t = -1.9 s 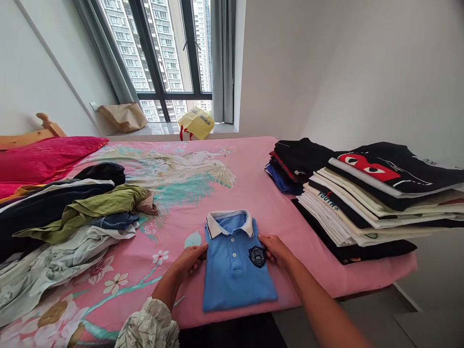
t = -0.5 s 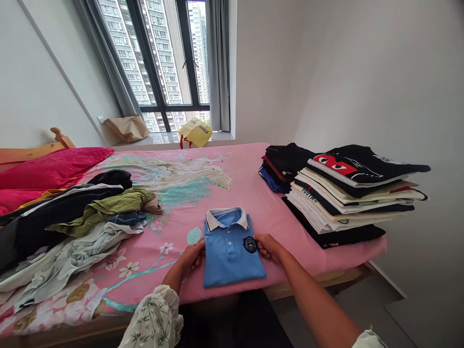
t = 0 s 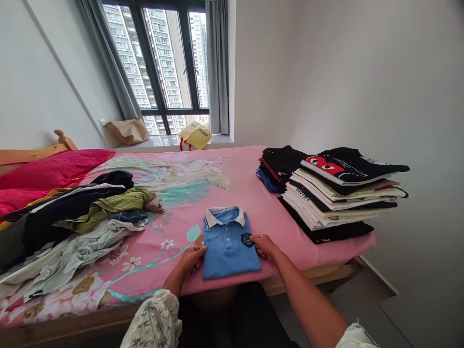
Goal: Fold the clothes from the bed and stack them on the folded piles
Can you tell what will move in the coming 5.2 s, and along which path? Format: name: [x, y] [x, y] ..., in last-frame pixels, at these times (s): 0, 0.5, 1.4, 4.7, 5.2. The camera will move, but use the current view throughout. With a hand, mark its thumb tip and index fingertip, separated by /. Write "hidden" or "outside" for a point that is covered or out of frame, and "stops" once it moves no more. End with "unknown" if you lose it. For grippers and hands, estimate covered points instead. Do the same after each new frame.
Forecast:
light blue polo shirt: [229, 245] [229, 245] [229, 244] [360, 147] [357, 150]
left hand: [208, 243]/[203, 254] [210, 258]/[203, 269] [211, 266]/[209, 270] [336, 150]/[333, 147] [331, 155]/[329, 151]
right hand: [250, 236]/[256, 242] [250, 254]/[261, 260] [253, 260]/[254, 263] unknown

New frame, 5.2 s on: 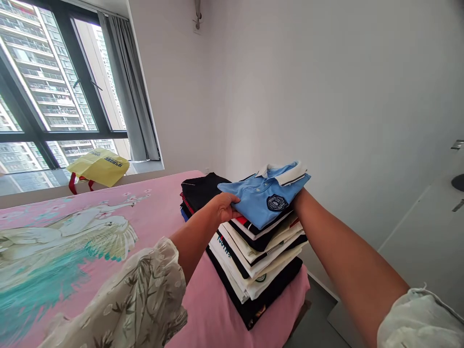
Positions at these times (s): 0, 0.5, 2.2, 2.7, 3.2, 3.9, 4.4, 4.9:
left hand: [241, 200]/[239, 193] [234, 193]/[235, 195] unknown

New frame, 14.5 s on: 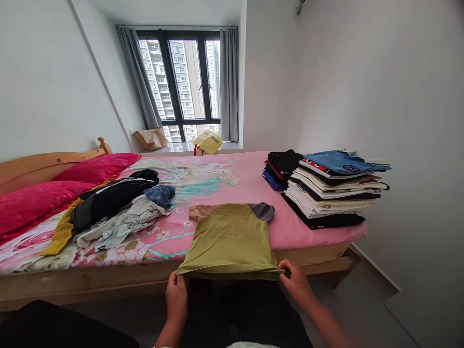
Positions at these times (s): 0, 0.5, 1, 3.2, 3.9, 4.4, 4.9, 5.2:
olive green raglan T-shirt: [231, 242] [232, 241] [230, 240] [259, 281] [224, 227] [222, 234] [221, 238] [225, 234]
left hand: [183, 267]/[185, 268] [199, 270]/[196, 268] [190, 257]/[188, 259] [169, 232]/[177, 228] [175, 246]/[177, 243] unknown
right hand: [282, 274]/[279, 270] [273, 281]/[271, 272] [284, 281]/[284, 280] [325, 190]/[312, 184] [277, 250]/[269, 246] unknown

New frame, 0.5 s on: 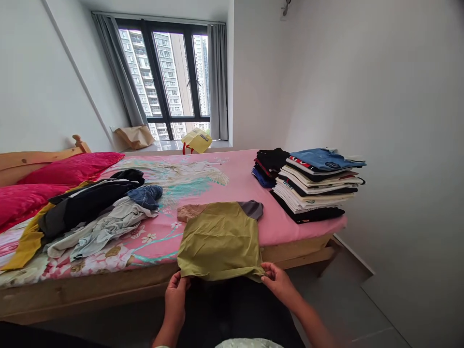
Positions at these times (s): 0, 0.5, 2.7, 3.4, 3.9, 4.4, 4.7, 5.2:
olive green raglan T-shirt: [220, 241] [219, 240] [245, 280] [212, 228] [211, 234] [210, 239] [214, 234] [215, 228]
left hand: [187, 274]/[183, 272] [176, 260]/[175, 263] [149, 237]/[159, 232] [160, 251]/[162, 247] unknown
right hand: [261, 278]/[259, 269] [272, 276]/[271, 276] [307, 187]/[296, 181] [264, 247]/[257, 244] unknown

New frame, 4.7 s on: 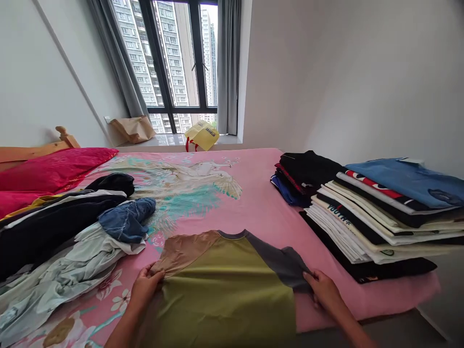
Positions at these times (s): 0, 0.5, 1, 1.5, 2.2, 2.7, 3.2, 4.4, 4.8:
olive green raglan T-shirt: [228, 292] [230, 283] [231, 276] [234, 272] [230, 275] [235, 278] [237, 278] [241, 289] [247, 316]
left hand: [165, 267]/[159, 260] [191, 238]/[195, 228] [203, 232]/[205, 231] [209, 225]/[205, 229] [181, 231]/[181, 233] [203, 200]/[199, 193] outside outside outside
right hand: [302, 268]/[303, 277] [296, 261]/[282, 251] [314, 257]/[315, 265] [296, 245]/[298, 251] [252, 225]/[254, 228] [281, 223]/[288, 234] [305, 244]/[307, 249] [317, 263]/[323, 272] unknown

